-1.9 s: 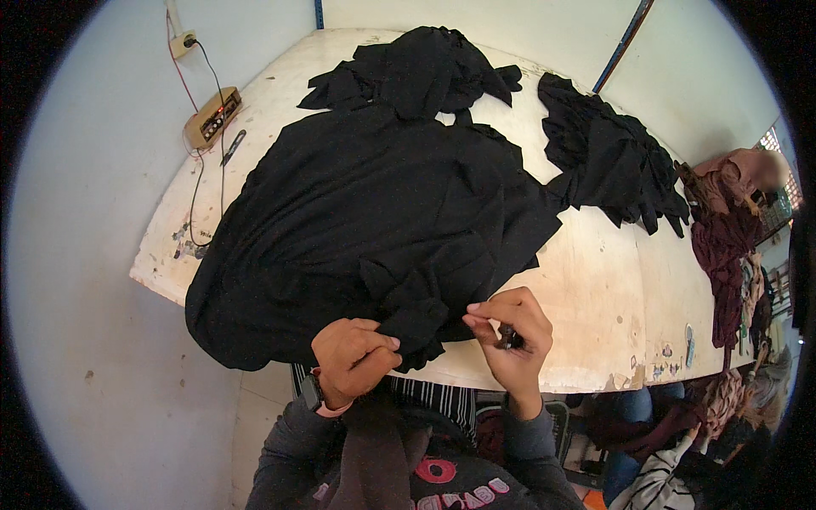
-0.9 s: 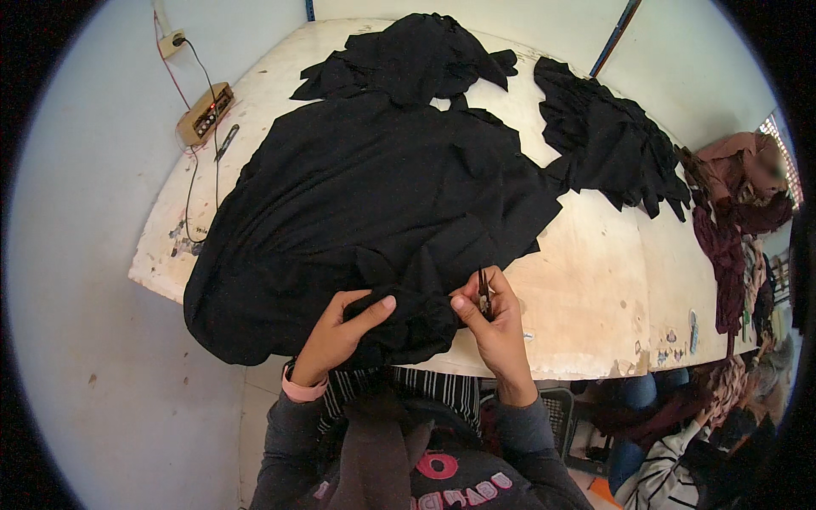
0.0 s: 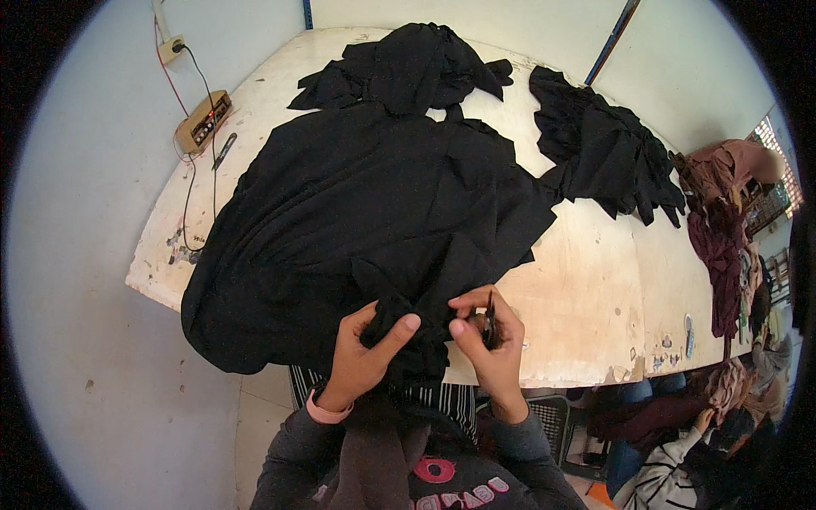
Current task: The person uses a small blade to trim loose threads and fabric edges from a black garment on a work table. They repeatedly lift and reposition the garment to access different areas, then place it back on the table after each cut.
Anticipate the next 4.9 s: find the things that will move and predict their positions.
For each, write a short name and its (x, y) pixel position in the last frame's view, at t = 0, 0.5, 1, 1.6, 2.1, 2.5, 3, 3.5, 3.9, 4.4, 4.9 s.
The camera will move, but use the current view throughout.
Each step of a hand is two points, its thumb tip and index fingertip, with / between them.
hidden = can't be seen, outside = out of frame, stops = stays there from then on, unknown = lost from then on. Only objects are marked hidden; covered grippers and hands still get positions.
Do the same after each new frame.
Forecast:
black shirt with white flower motif: (363, 238) (363, 240) (362, 240) (364, 236) (356, 231) (355, 233) (358, 233) (360, 235) (361, 231) (385, 248) (365, 261)
small black thread snips: (490, 321) (479, 329) (469, 332) (441, 321) (494, 280) (433, 327) (430, 382) (448, 379) (443, 363) (647, 248) (586, 291)
left hand: (411, 318)/(411, 324) (399, 307)/(405, 320) (406, 312)/(406, 324) (345, 284)/(371, 241) (381, 299)/(356, 252) (383, 284)/(377, 263) (423, 323)/(419, 313) (424, 336)/(424, 316) (408, 342)/(414, 329) (238, 298)/(211, 281) (188, 367)/(196, 356)
right hand: (445, 325)/(453, 306) (458, 329)/(467, 315) (450, 333)/(459, 321) (426, 338)/(426, 329) (441, 271)/(462, 275) (447, 305)/(431, 289) (444, 342)/(429, 340) (452, 336)/(443, 328) (444, 345)/(419, 310) (630, 255)/(642, 230) (585, 299)/(579, 270)

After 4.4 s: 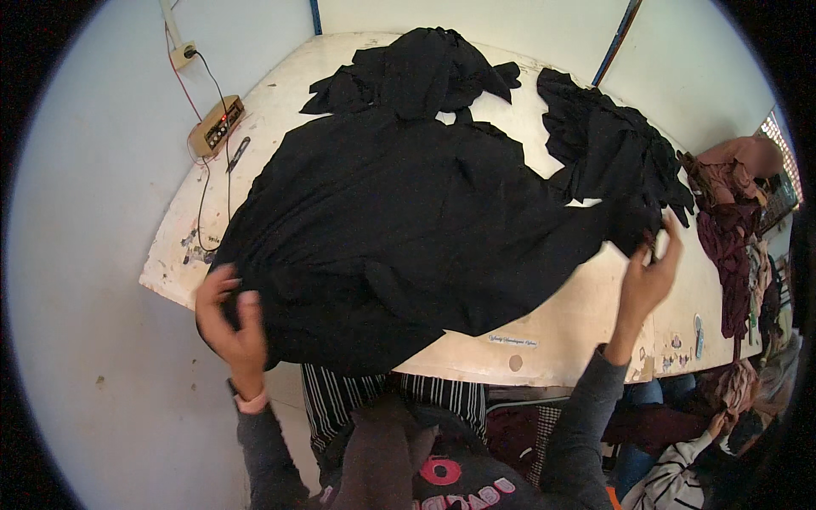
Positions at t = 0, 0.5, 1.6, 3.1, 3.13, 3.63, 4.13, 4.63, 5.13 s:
black shirt with white flower motif: (395, 249) (376, 261) (431, 202) (413, 235) (413, 237) (424, 224) (433, 223) (421, 227) (416, 217)
small black thread snips: (651, 245) (593, 289) (552, 220) (600, 230) (588, 233) (488, 195) (533, 252) (493, 242) (479, 267)
left hand: (251, 296)/(224, 280) (199, 366)/(207, 355) (415, 171)/(420, 181) (229, 218)/(214, 208) (230, 220)/(209, 207) (418, 189)/(416, 181) (460, 254)/(448, 237) (453, 305)/(471, 265) (439, 273)/(459, 215)
right hand: (635, 252)/(646, 227) (592, 297)/(585, 267) (524, 209)/(529, 223) (585, 226)/(591, 219) (566, 229)/(573, 222) (470, 197)/(474, 199) (499, 236)/(503, 224) (493, 247)/(488, 226) (456, 259)/(476, 259)

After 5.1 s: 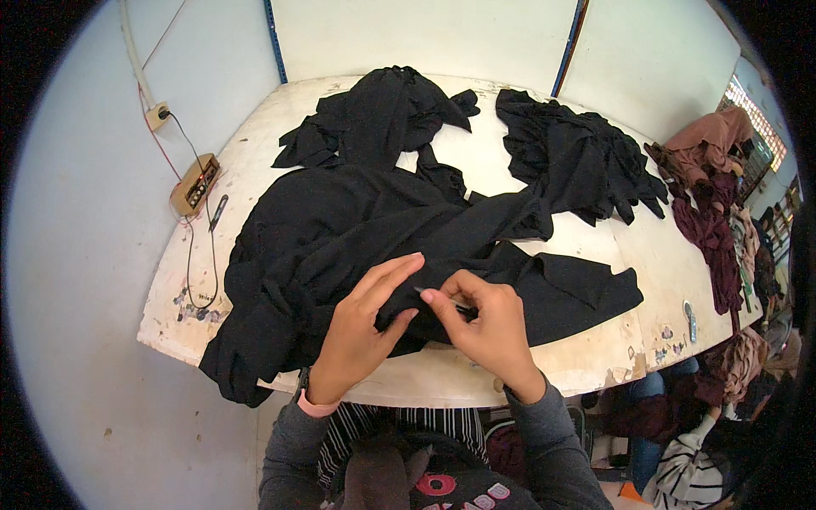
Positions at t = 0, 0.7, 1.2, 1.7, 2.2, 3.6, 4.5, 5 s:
black shirt with white flower motif: (389, 261) (372, 308) (370, 305) (386, 300) (371, 282) (367, 285) (378, 291) (350, 297)
small black thread snips: (449, 302) (544, 288) (529, 282) (510, 283) (504, 284) (487, 315) (478, 320) (506, 303)
left hand: (412, 313)/(421, 259) (193, 233)/(194, 205) (203, 233)/(207, 219) (272, 247)/(265, 219) (427, 296)/(430, 297) (391, 293)/(408, 284) (352, 268)/(361, 268) (195, 197)/(201, 196)
right hand: (426, 298)/(446, 295) (522, 308)/(525, 301) (513, 296)/(513, 294) (481, 289)/(493, 281) (475, 276)/(485, 256) (471, 315)/(484, 303) (453, 318)/(470, 300) (486, 310)/(488, 306)

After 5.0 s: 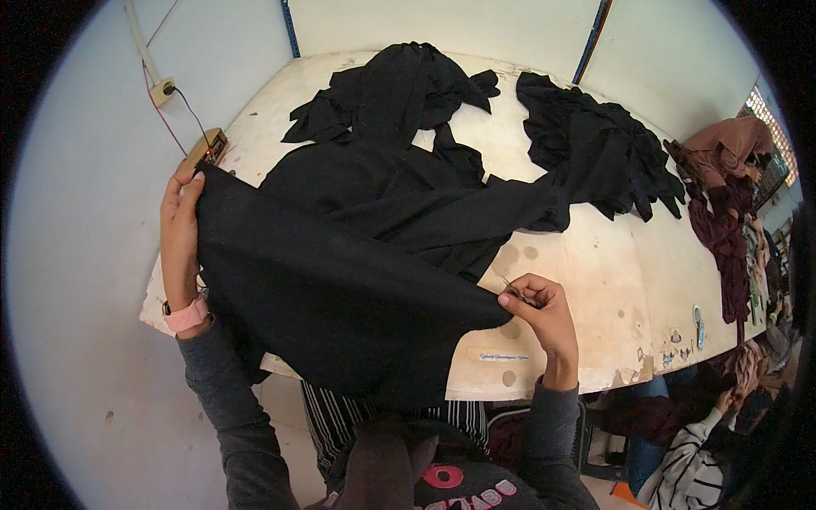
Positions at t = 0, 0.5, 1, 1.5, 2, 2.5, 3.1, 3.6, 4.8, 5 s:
black shirt with white flower motif: (357, 280) (360, 274) (362, 264) (364, 280) (357, 263) (301, 249) (336, 245) (388, 179) (365, 159) (390, 119)
small black thread snips: (520, 295) (489, 287) (488, 302) (450, 320) (430, 286) (368, 288) (546, 262) (584, 134) (550, 180) (670, 115)
left hand: (196, 175)/(201, 174) (443, 312)/(443, 296) (433, 291)/(441, 289) (370, 200)/(374, 199) (381, 276)/(376, 255) unknown
right hand: (499, 300)/(501, 296) (460, 291)/(465, 276) (462, 297)/(467, 280) (417, 334)/(421, 316) (400, 292)/(403, 283) (344, 309)/(341, 302) (524, 264)/(523, 255) (578, 132)/(578, 107) (547, 193)/(546, 172) (655, 116)/(662, 94)

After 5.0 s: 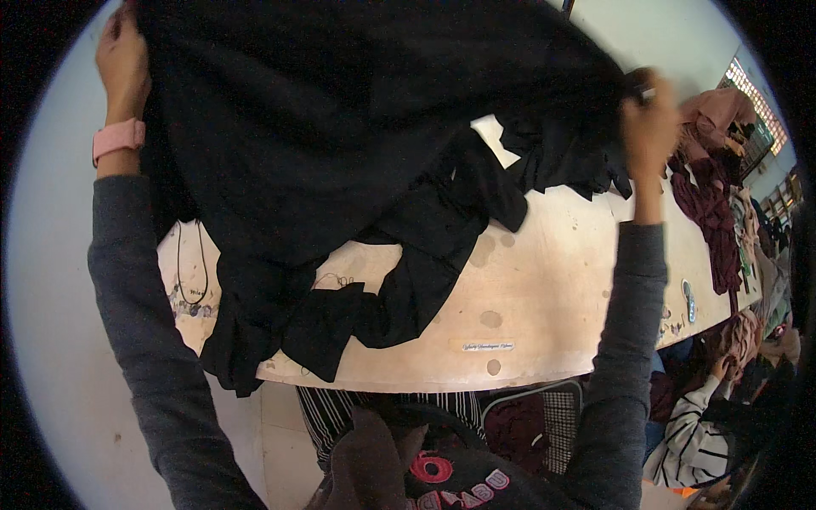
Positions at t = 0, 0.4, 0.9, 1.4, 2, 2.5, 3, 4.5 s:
black shirt with white flower motif: (357, 121) (400, 225) (380, 253) (368, 247) (369, 249) (372, 246) (384, 254) (386, 259)
small black thread snips: (644, 93) (661, 264) (524, 286) (396, 332) (399, 319) (384, 327) (416, 364) (421, 370)
right hand: (629, 95)/(635, 72) (649, 272)/(650, 264) (505, 298)/(512, 265) (375, 339)/(368, 315) (395, 328)/(396, 306) (383, 337)/(378, 319) (422, 359)/(407, 334) (427, 352)/(423, 341)

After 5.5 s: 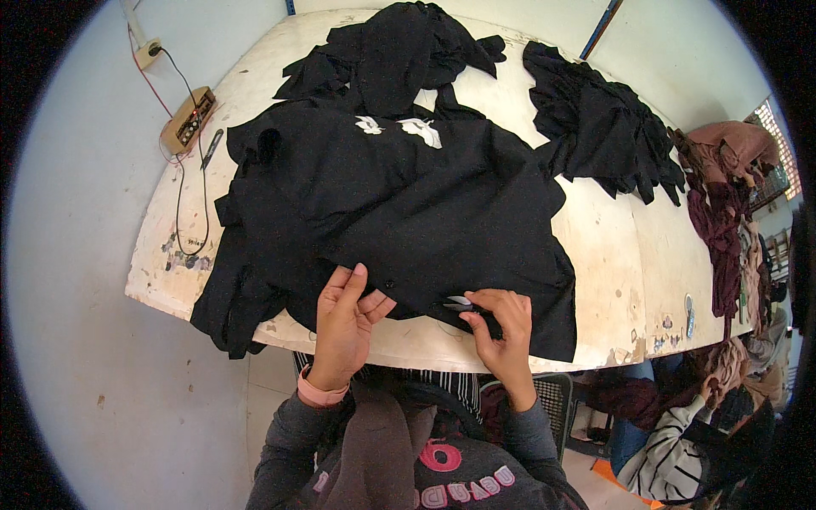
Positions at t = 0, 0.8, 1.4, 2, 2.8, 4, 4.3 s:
small black thread snips: (464, 305) (453, 302) (476, 295) (484, 310) (535, 343) (504, 316) (507, 304)
left hand: (361, 265)/(358, 275) (352, 257)/(357, 257) (329, 224)/(338, 219) (294, 171)/(308, 169) (312, 220)/(298, 192) (455, 304)/(457, 295) (459, 291)/(458, 272)
right hand: (466, 312)/(470, 298) (460, 307)/(458, 295) (475, 307)/(466, 293) (488, 316)/(487, 299) (515, 352)/(515, 324) (495, 322)/(511, 305) (500, 313)/(514, 295)

